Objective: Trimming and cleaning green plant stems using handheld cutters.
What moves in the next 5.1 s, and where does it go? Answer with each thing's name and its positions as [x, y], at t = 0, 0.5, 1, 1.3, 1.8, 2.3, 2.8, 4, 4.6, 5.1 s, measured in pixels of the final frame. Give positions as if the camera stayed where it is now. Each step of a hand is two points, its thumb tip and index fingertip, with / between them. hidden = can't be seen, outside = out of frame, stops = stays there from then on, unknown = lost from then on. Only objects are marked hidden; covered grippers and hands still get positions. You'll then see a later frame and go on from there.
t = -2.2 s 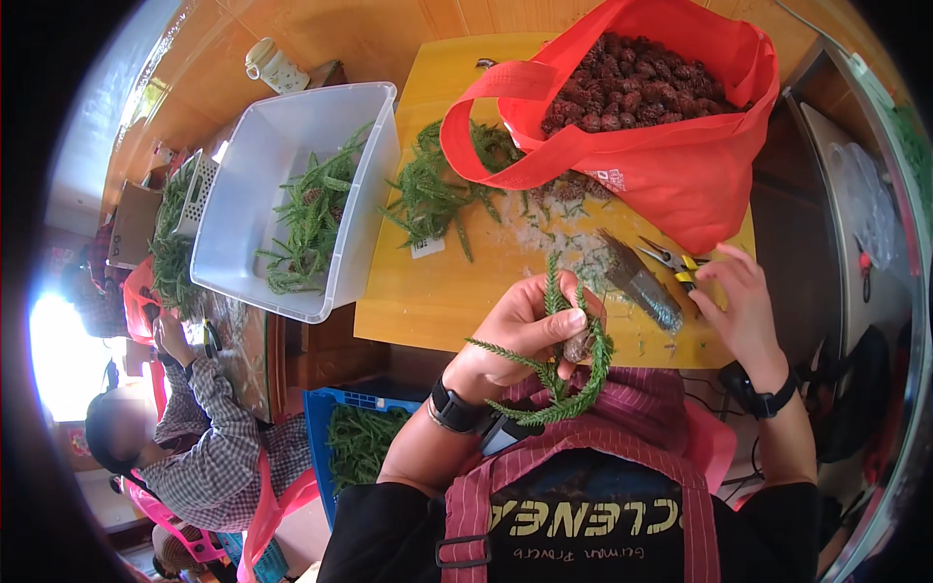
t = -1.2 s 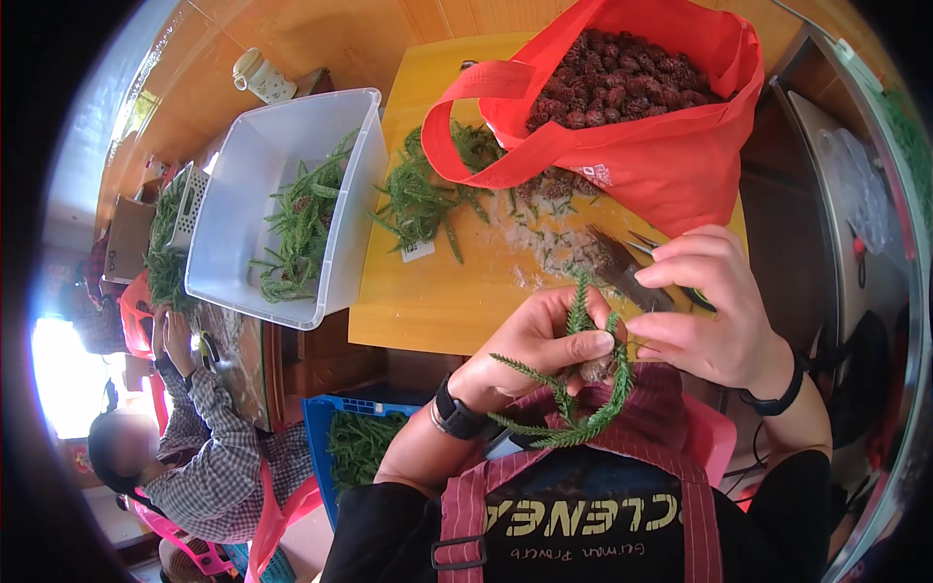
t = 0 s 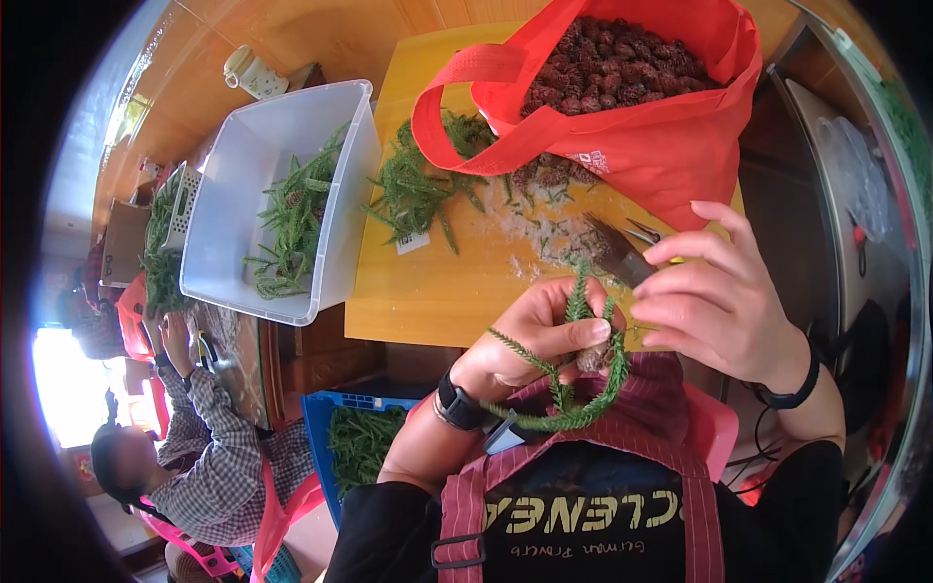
green sprig wreath with wired pine cone: [580, 369] [584, 372] [601, 360] [585, 367] [604, 363] [583, 363] [556, 349] [538, 361] [546, 347] [565, 334]
yellow and black needle-nose pliers: [656, 240] [656, 240] [656, 240] [656, 240] [656, 240] [672, 253] [686, 249] [664, 294] [673, 298] [673, 299]
left hand: [607, 320]/[605, 323] [611, 328]/[600, 322] [618, 329]/[612, 319] [611, 321]/[601, 316] [607, 332]/[611, 322] [601, 311]/[592, 306] [572, 290]/[574, 295] [554, 295]/[568, 297] [555, 291]/[555, 291] [561, 297]/[547, 282]
right hand: [651, 339]/[665, 313] [653, 341]/[668, 314] [665, 331]/[677, 318] [658, 329]/[671, 307] [668, 321]/[675, 304] [683, 269]/[680, 244] [706, 272]/[708, 247] [671, 343]/[679, 311] [677, 336]/[705, 321] [686, 343]/[709, 329]

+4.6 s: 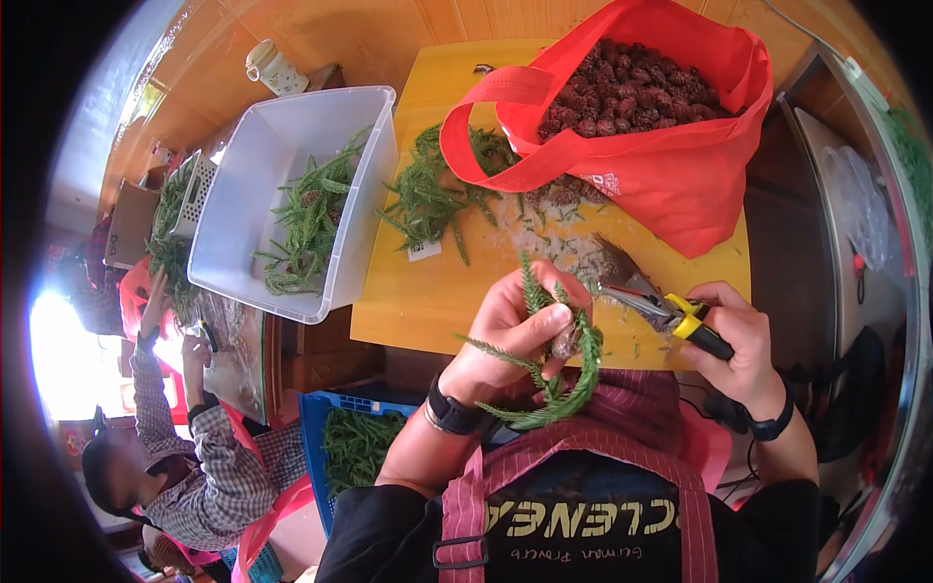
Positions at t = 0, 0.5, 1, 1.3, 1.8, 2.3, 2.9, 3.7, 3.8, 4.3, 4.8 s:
green sprig wreath with wired pine cone: [554, 359] [572, 347] [571, 357] [580, 336] [579, 343] [573, 343] [569, 339] [560, 365] [558, 356] [570, 346] [574, 340]
yellow and black needle-nose pliers: [676, 318] [676, 319] [679, 322] [684, 319] [678, 321] [680, 324] [684, 346] [688, 393] [689, 363] [665, 311] [669, 316]
left hand: [567, 306]/[566, 306] [570, 312]/[559, 297] [570, 314]/[563, 302] [582, 314]/[571, 295] [579, 314]/[577, 291] [580, 319]/[576, 307] [582, 319]/[571, 297] [576, 344]/[577, 327] [567, 325]/[571, 311] [573, 306]/[574, 295] [580, 304]/[580, 296]
right hand: [678, 355]/[705, 341] [686, 362]/[708, 350] [688, 367]/[697, 345] [698, 359]/[720, 350] [689, 369]/[712, 352] [694, 369]/[727, 353] [715, 361]/[706, 371] [757, 402]/[751, 429] [727, 421]/[712, 417] [682, 364]/[706, 334] [685, 361]/[708, 340]

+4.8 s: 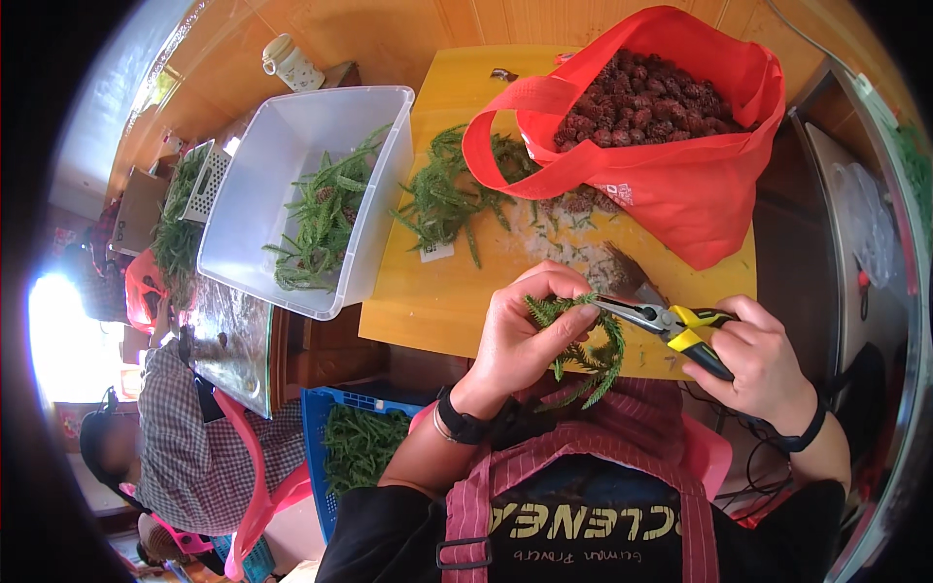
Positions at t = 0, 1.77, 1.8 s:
left hand: [590, 311]/[590, 304] [601, 329]/[597, 312] [600, 328]/[596, 312]

